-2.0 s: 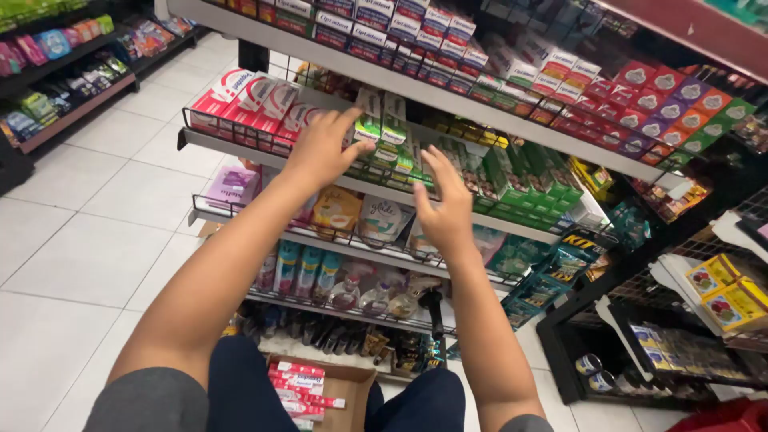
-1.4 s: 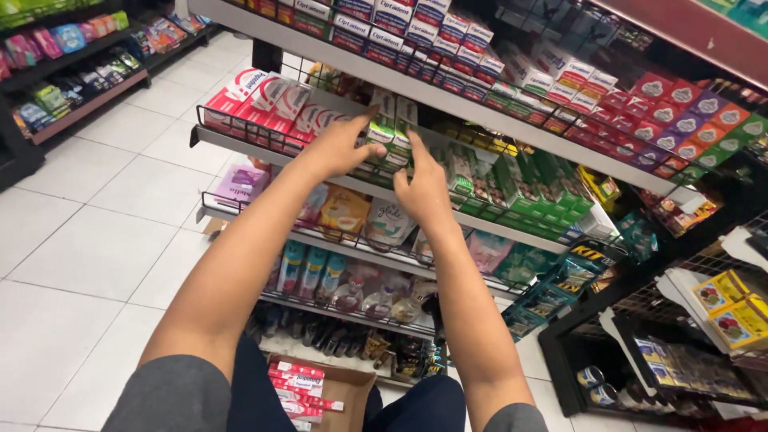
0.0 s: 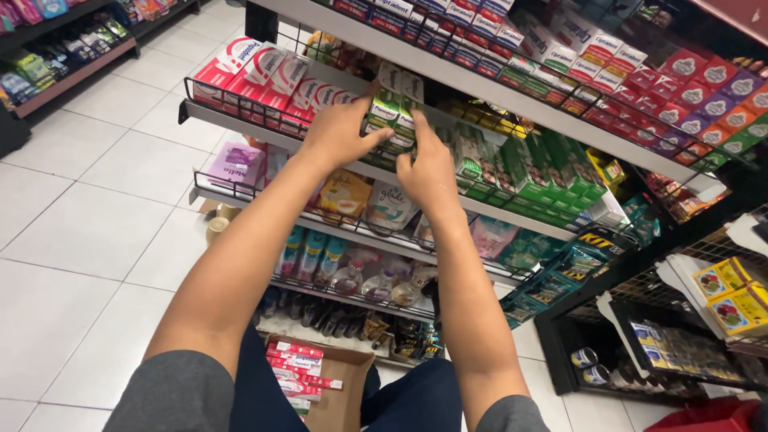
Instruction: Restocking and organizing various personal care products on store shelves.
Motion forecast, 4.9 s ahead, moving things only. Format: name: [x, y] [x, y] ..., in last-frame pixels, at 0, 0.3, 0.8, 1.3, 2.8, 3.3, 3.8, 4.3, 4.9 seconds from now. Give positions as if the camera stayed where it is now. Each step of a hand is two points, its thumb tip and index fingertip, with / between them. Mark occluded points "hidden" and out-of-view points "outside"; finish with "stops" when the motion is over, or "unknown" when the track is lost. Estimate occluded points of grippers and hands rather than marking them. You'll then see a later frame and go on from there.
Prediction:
left hand: [391, 134]/[375, 106] [391, 135]/[371, 109] [380, 135]/[374, 99] [380, 134]/[375, 97] [379, 137]/[371, 92] [322, 299]/[319, 293] [295, 342]/[280, 343] [299, 335]/[289, 334] [304, 333]/[296, 330]
right hand: [406, 154]/[415, 109] [405, 157]/[417, 107] [410, 164]/[429, 106] [412, 164]/[426, 105] [415, 164]/[418, 107] [347, 325]/[346, 306] [319, 397]/[316, 389] [289, 420]/[286, 416] [276, 411]/[271, 410]

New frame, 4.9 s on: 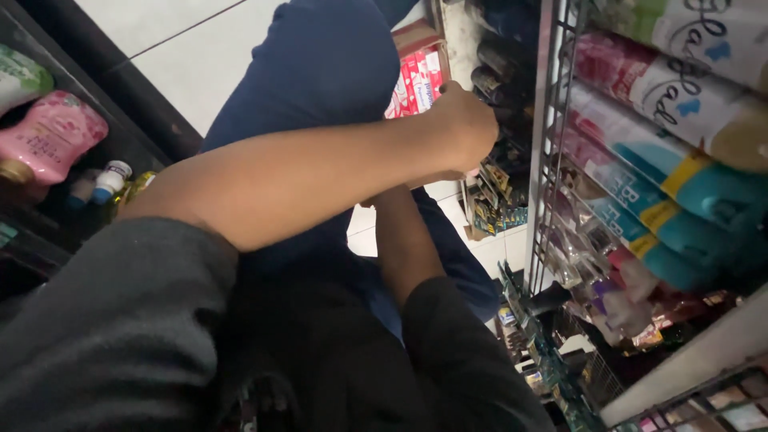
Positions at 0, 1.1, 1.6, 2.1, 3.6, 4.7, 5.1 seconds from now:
green and white toothpaste box: hidden [462, 190] [442, 155] [445, 148] [445, 124] [458, 154] [455, 154]
black handheld barcode scanner: [547, 300] [547, 300] [563, 291] [477, 279] [456, 273] [545, 360] [571, 324]
left hand: [470, 172]/[470, 142] [474, 272]/[484, 232] [467, 229]/[469, 214] [481, 216]/[482, 200] [471, 185]/[469, 161] [481, 235]/[488, 202] [480, 240]/[493, 207]
right hand: [358, 121]/[356, 105] [460, 289]/[486, 296] [556, 308]/[549, 298] [458, 281]/[468, 281] [440, 291]/[460, 273] [512, 347]/[533, 349] [547, 322]/[567, 331]

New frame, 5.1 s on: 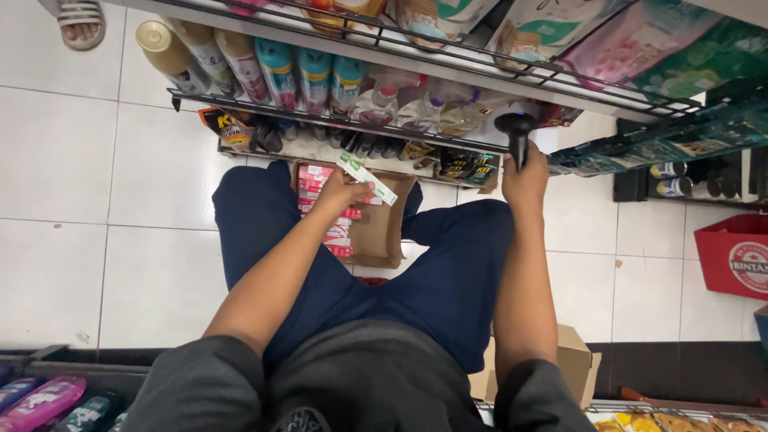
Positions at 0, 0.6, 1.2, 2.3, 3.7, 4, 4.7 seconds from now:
green and white toothpaste box: [367, 179] [378, 184] [391, 183] outside hidden hidden hidden
black handheld barcode scanner: [516, 132] [499, 125] [500, 125] [498, 132] stops
red Bintang plastic crate: [372, 281] [372, 281] [372, 281] hidden hidden [408, 362] [396, 338]
left hand: [372, 185]/[361, 167] [378, 186]/[374, 173] [389, 194]/[383, 176] [714, 178]/outside [336, 170]/[359, 154] unknown
right hand: [509, 154]/[528, 137] [494, 139]/[507, 126] [495, 143]/[512, 124] [660, 238]/outside [380, 398]/[381, 395] [374, 366]/[371, 363] [416, 375]/[404, 364]

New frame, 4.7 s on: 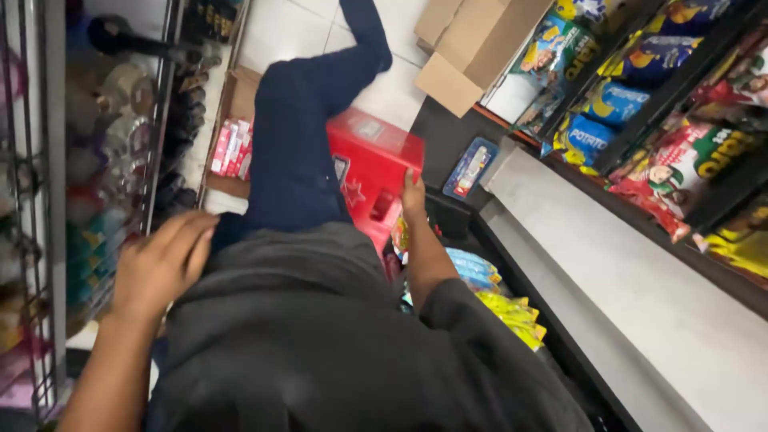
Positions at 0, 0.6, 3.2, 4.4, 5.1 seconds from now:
red Bintang plastic crate: [374, 174] [416, 182] hidden outside outside
left hand: [207, 231]/[209, 218] [237, 233]/[244, 215] outside outside unknown
right hand: [412, 168]/[405, 164] [515, 156]/[493, 151] unknown

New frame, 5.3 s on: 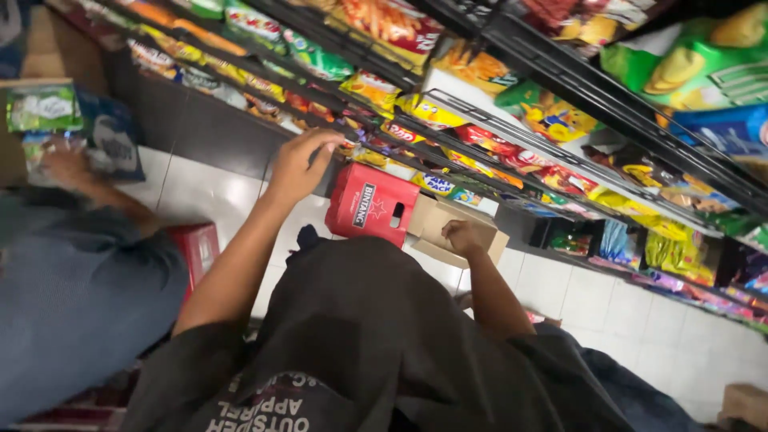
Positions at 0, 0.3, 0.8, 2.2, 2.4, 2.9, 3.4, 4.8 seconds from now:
left hand: [331, 144]/[338, 137] [353, 188]/[355, 186] [306, 244]/[306, 240] [492, 281]/[488, 277] [555, 287]/[551, 285] [606, 305]/[601, 300] [739, 384]/[730, 381] outside
right hand: [449, 231]/[444, 234] [462, 230]/[459, 230] [483, 278]/[478, 279] [545, 354]/[541, 351] [576, 366]/[572, 364] [634, 371]/[627, 369] [751, 407]/[740, 401] outside

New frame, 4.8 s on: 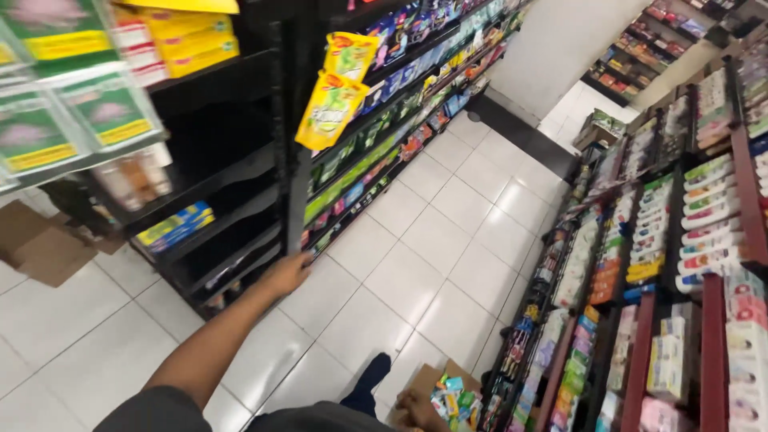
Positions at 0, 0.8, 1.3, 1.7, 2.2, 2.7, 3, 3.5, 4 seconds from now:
left hand: [312, 269]/[312, 258] [365, 72]/[367, 42] [349, 58]/[346, 34] [355, 57]/[351, 32] [438, 68]/[429, 51] [454, 36]/[448, 16] [448, 31]/[438, 5] [457, 24]/[446, 4] [487, 13]/[483, 3]
right hand: [402, 399]/[399, 399] [444, 212]/[436, 209] [437, 183]/[434, 184] [423, 132]/[419, 132] [441, 16]/[444, 9] [437, 8]/[436, 9] outside outside outside

